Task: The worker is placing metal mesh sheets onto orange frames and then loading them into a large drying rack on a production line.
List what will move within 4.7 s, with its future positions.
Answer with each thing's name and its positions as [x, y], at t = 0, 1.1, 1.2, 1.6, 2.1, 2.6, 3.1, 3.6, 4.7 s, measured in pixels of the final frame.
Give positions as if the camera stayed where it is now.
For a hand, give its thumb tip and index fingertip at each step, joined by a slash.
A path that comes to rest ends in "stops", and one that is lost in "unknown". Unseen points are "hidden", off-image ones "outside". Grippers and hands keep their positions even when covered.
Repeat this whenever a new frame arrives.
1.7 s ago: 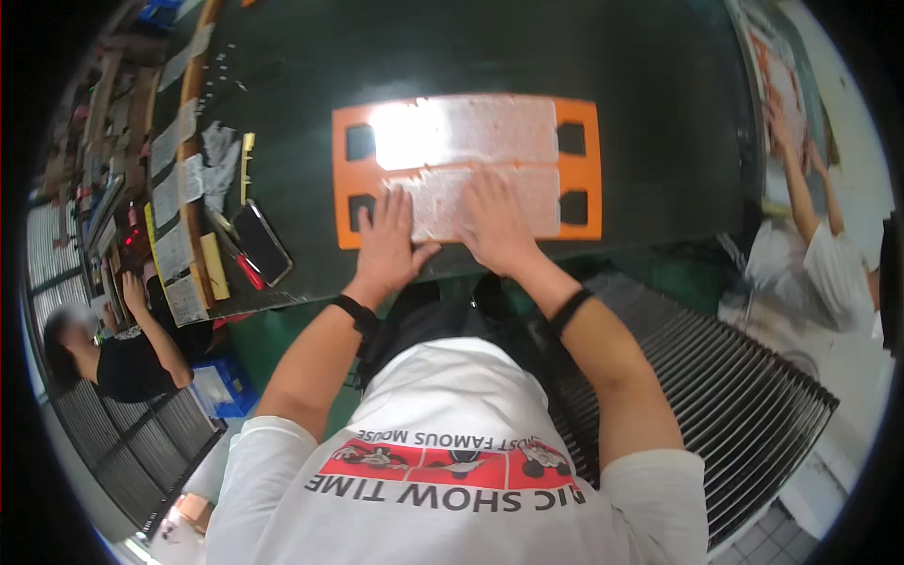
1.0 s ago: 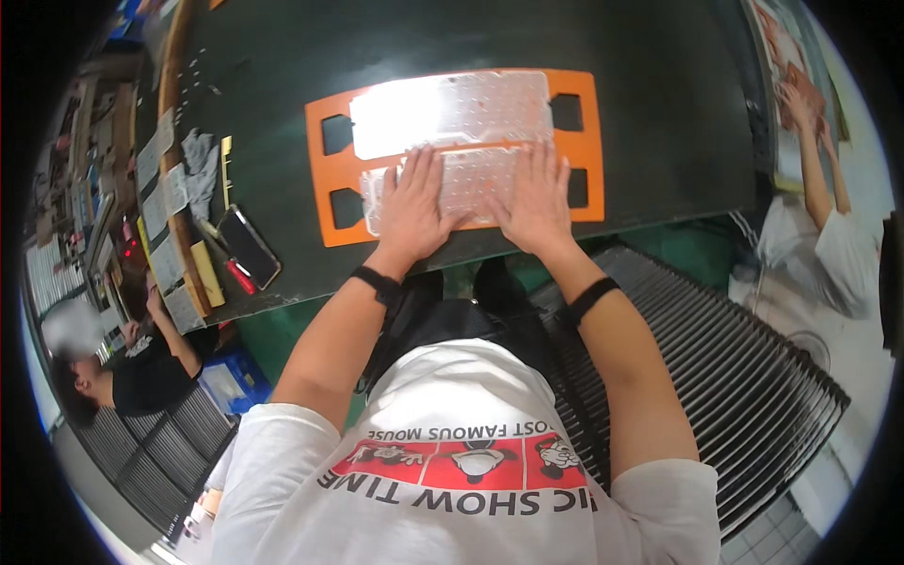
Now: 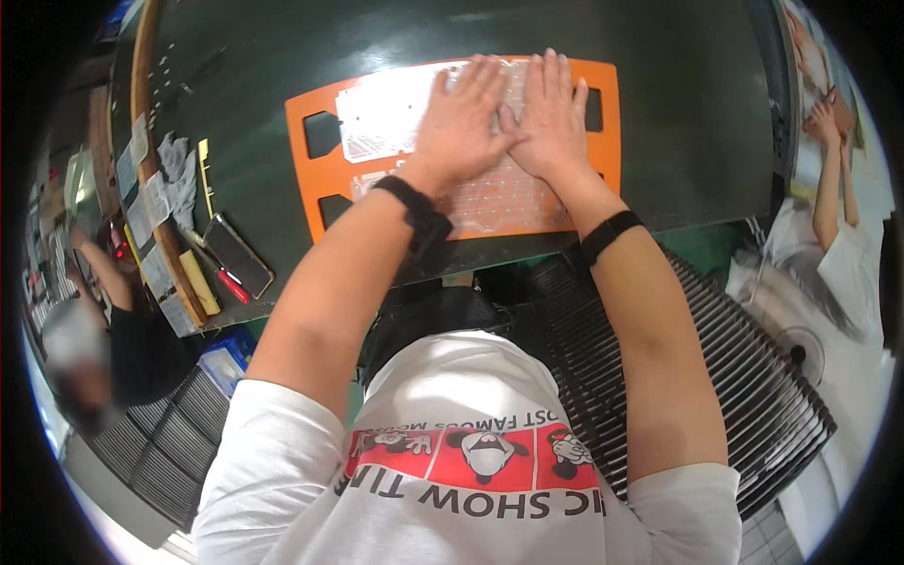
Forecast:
orange perforated frame: [455, 147] [462, 208] [466, 219] [460, 245] [467, 179] [472, 196] [477, 218] [481, 252] [814, 446]
silvery dotted mesh sheet: [431, 107] [464, 164] [468, 174] [467, 193] hidden hidden hidden hidden [463, 210]
silvery dotted mesh sheet: [459, 195] [456, 245] [461, 255] [471, 255] hidden hidden hidden hidden [476, 122]
left hand: [527, 135]/[501, 70] [314, 209]/[327, 170] [313, 218]/[332, 176] [313, 226]/[321, 186] [340, 142]/[326, 162] [339, 138]/[324, 157] [334, 134]/[321, 152] [331, 129]/[319, 150] [451, 165]/[451, 122]
right hand: [503, 106]/[543, 61] [603, 223]/[593, 200] [599, 231]/[594, 205] [620, 230]/[623, 204] [617, 172]/[615, 184] [616, 169]/[614, 182] [620, 169]/[615, 180] [623, 165]/[619, 176] [723, 224]/[723, 192]

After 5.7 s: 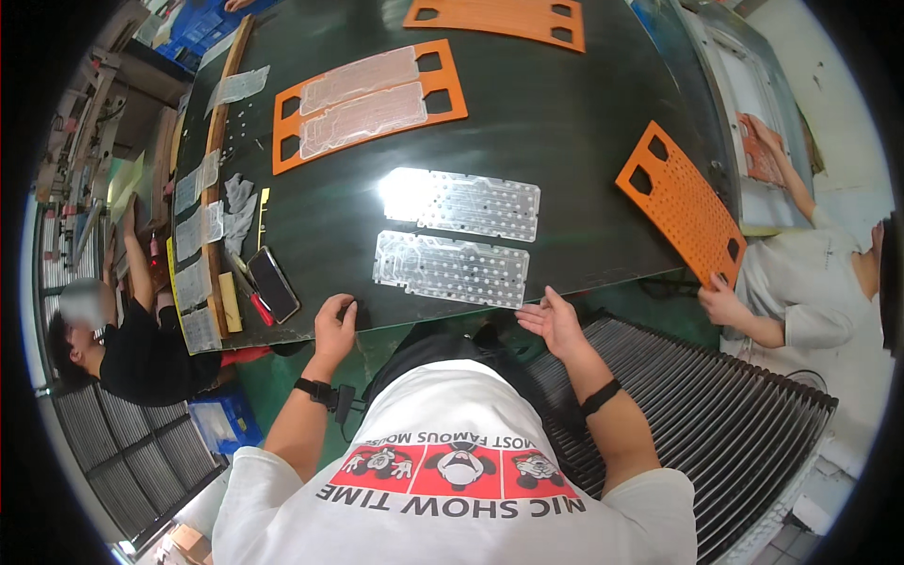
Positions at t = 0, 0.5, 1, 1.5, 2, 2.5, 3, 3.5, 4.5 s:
silvery dotted mesh sheet: [452, 268] [452, 273] [490, 289] [639, 482] outside outside stops
silvery dotted mesh sheet: [460, 203] [460, 203] [460, 203] [460, 203] [460, 203] [460, 203] [460, 203] [469, 207] [520, 239]
left hand: [352, 304]/[350, 299] [357, 326]/[354, 321] [367, 304]/[367, 301] [409, 296]/[409, 294] [410, 303]/[417, 293] [406, 306]/[407, 301] [386, 313]/[386, 308] [352, 363]/[350, 361] [361, 320]/[358, 319]
right hand: [549, 285]/[539, 303] [523, 269]/[514, 273] [566, 310]/[561, 308] [671, 459]/[669, 455] outside outside [554, 262]/[564, 237] [533, 240]/[542, 216] [579, 266]/[568, 269]

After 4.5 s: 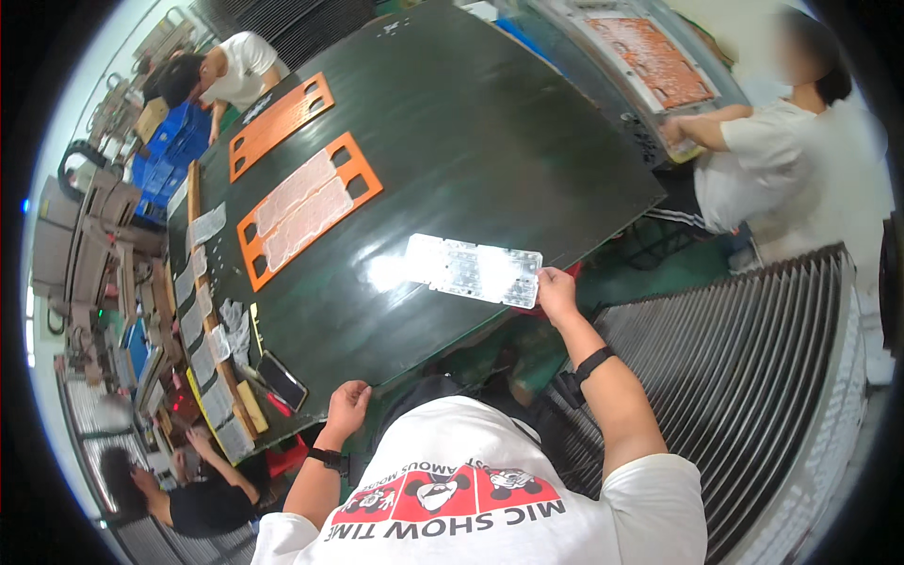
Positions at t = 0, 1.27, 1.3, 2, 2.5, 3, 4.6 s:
silvery dotted mesh sheet: [473, 270] outside outside outside outside outside hidden
left hand: [366, 390]/[365, 390] [392, 340]/[383, 336] [392, 339]/[383, 335] [399, 345]/[391, 334] [404, 450]/[401, 438] [417, 438]/[414, 429] [409, 409]/[412, 402]
right hand: [537, 270]/[530, 277] outside outside unknown

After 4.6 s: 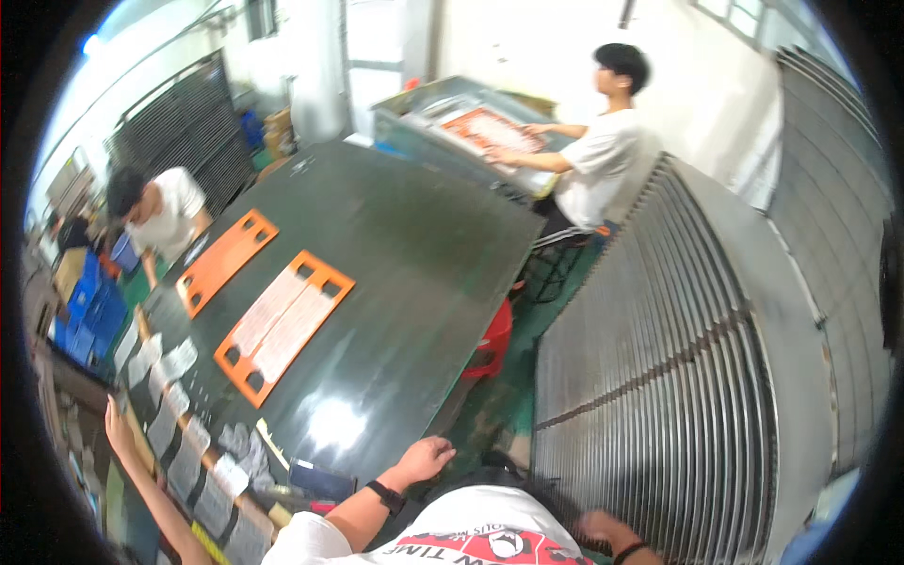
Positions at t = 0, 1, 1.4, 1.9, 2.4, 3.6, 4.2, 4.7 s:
orange perforated frame: [282, 325] [288, 325] [326, 339] [393, 358] stops
silvery dotted mesh sheet: [267, 315] [274, 311] [312, 323] [374, 345] stops
silvery dotted mesh sheet: [294, 338] [300, 336] [339, 352] [411, 368] stops
left hand: [451, 451]/[448, 449] [480, 528]/[479, 535] [397, 424]/[371, 419] [428, 411]/[386, 406] [473, 367]/[432, 352] [409, 353]/[368, 351] [383, 366]/[344, 365] [419, 326]/[380, 319]
right hand: [575, 530]/[577, 529] [337, 290]/[342, 273] [392, 300]/[388, 284] [428, 376]/[410, 350] [444, 363]/[430, 331] [400, 340]/[390, 307] [395, 328]/[392, 290] [405, 334]/[396, 300]

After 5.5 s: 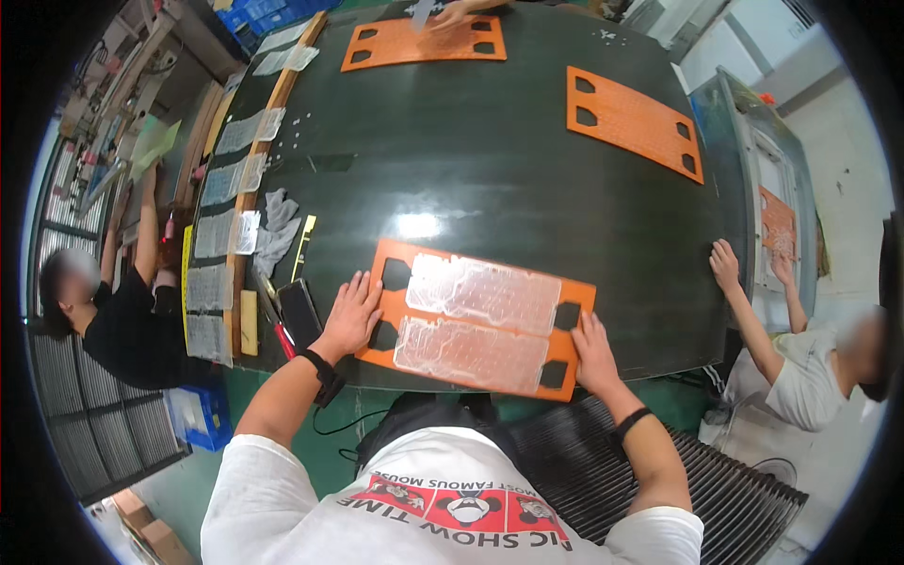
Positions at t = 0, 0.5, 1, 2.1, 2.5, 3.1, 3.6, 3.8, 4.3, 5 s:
orange perforated frame: [477, 323] [487, 344] [492, 316] [637, 374] [682, 308] [691, 314] stops
silvery dotted mesh sheet: [483, 294] [499, 317] hidden hidden [483, 345] [483, 345] [476, 344] [477, 342] [477, 342] [489, 350]
silvery dotted mesh sheet: [470, 355] [484, 371] hidden [502, 288] stops
left hand: [377, 311]/[377, 282] [372, 300]/[394, 279] [394, 283]/[380, 296] [543, 389]/[535, 380] [401, 332]/[398, 312] [368, 356]/[365, 349] [375, 345]/[368, 346] [377, 346]/[370, 346] [374, 345]/[367, 346] [379, 347]/[371, 352]
right hand: [583, 354]/[575, 332] [595, 380]/[597, 359] [596, 333]/[594, 343] [693, 398]/[661, 362] [684, 340]/[679, 325] [563, 389]/[564, 388] [544, 380]/[555, 355] [559, 381]/[566, 378] [561, 367]/[552, 379] [562, 358]/[555, 360]

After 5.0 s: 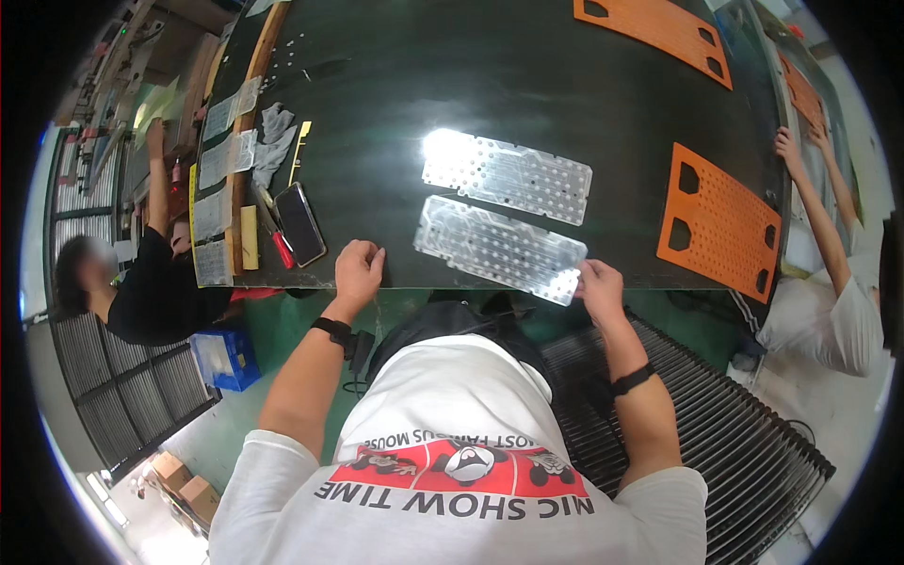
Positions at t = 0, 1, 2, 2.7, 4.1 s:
silvery dotted mesh sheet: [500, 250] [714, 344] outside hidden hidden
silvery dotted mesh sheet: [507, 175] [507, 175] [507, 175] [507, 175] [603, 236]
left hand: [381, 252]/[373, 258] [414, 231]/[402, 233] [543, 243]/[550, 221] [432, 230]/[422, 231] [378, 275]/[365, 285]
right hand: [581, 262]/[574, 265] [745, 334]/[744, 334] outside [874, 374]/[873, 374] [629, 296]/[649, 275]

